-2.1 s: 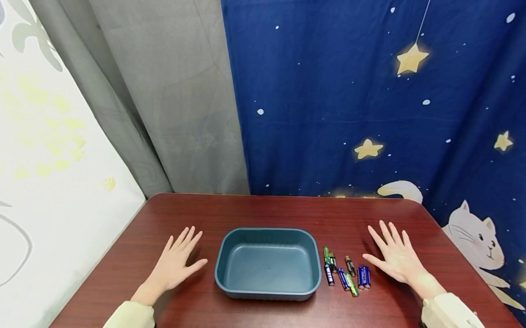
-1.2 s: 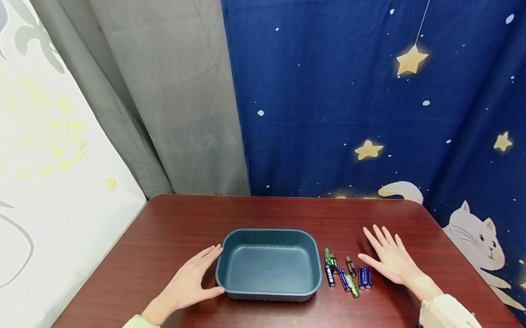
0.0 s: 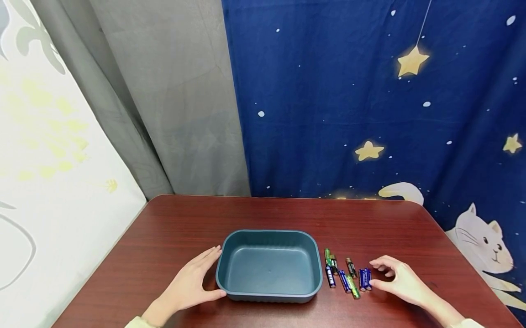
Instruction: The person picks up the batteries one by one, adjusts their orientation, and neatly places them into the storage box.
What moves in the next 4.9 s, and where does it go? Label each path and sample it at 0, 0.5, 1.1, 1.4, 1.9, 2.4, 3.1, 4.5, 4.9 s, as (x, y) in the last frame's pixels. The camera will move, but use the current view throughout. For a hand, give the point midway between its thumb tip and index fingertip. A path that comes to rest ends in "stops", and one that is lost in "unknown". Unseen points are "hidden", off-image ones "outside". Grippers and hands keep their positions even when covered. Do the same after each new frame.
blue battery: (368, 279) (368, 279) (371, 275) (367, 264) (334, 244) (294, 240) (251, 251) (233, 268) (232, 270)
right hand: (366, 274) (363, 283) (366, 279) (361, 269) (328, 247) (290, 243) (246, 255) (229, 266) (232, 258)

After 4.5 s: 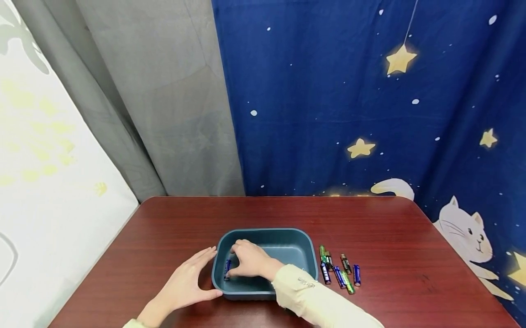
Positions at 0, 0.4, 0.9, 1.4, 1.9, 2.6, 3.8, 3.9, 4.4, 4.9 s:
blue battery: (358, 275) (358, 275) (358, 275) (358, 275) (357, 273) (360, 271) (306, 250) (301, 250) (288, 249) (264, 255)
right hand: (224, 266) (227, 258) (275, 243) (338, 252) (351, 275) (354, 275) (300, 254) (295, 253) (282, 253) (258, 259)

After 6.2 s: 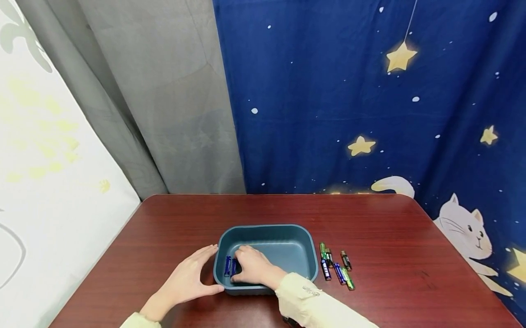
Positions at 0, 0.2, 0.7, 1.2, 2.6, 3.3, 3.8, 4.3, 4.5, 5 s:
black and gold battery: (346, 260) (346, 260) (346, 260) (346, 260) (346, 260) (346, 260) (347, 260) (347, 258) (347, 255) (335, 245)
right hand: (228, 272) (229, 271) (226, 269) (237, 263) (332, 245) (342, 261) (342, 263) (343, 260) (343, 257) (330, 248)

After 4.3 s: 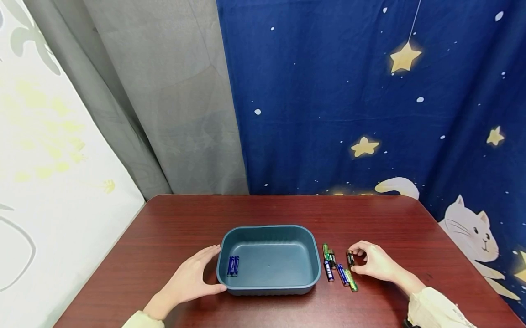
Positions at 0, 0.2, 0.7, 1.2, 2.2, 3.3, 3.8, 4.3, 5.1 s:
black and gold battery: (350, 260) (350, 256) (338, 247) (319, 240) (260, 254) (247, 261) (242, 264) stops
right hand: (347, 262) (346, 258) (333, 249) (314, 242) (255, 257) (241, 264) (237, 268) (236, 266) (281, 246)

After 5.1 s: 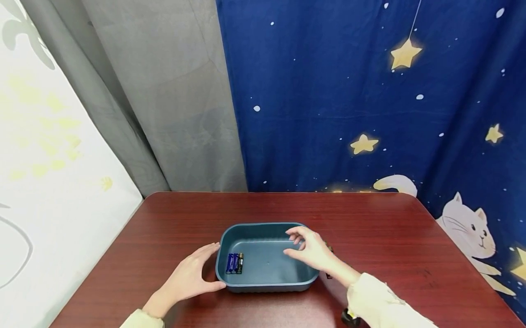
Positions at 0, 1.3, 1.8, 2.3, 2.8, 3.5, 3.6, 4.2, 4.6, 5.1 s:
light green battery: (350, 276) (350, 276) (350, 277) (350, 274) (347, 257) (320, 239) (312, 238) (273, 242) (261, 247) (253, 253)
right hand: (280, 243) (345, 274) (345, 280) (346, 277) (342, 261) (315, 242) (307, 241) (269, 245) (255, 250) (247, 256)

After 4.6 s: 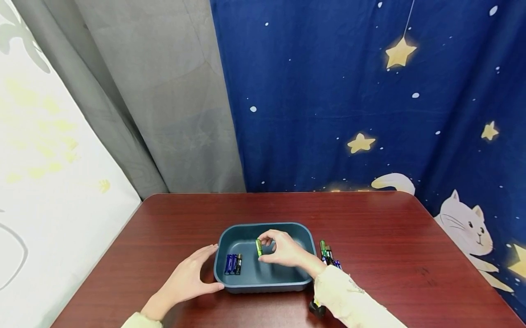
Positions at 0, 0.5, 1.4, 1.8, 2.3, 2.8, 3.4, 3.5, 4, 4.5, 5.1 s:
light green battery: (259, 248) (250, 253) (247, 262) stops
right hand: (253, 251) (245, 257) (241, 265) (237, 265) (240, 261) (262, 251) (307, 242) (314, 246) (334, 265) (336, 275) (336, 265)

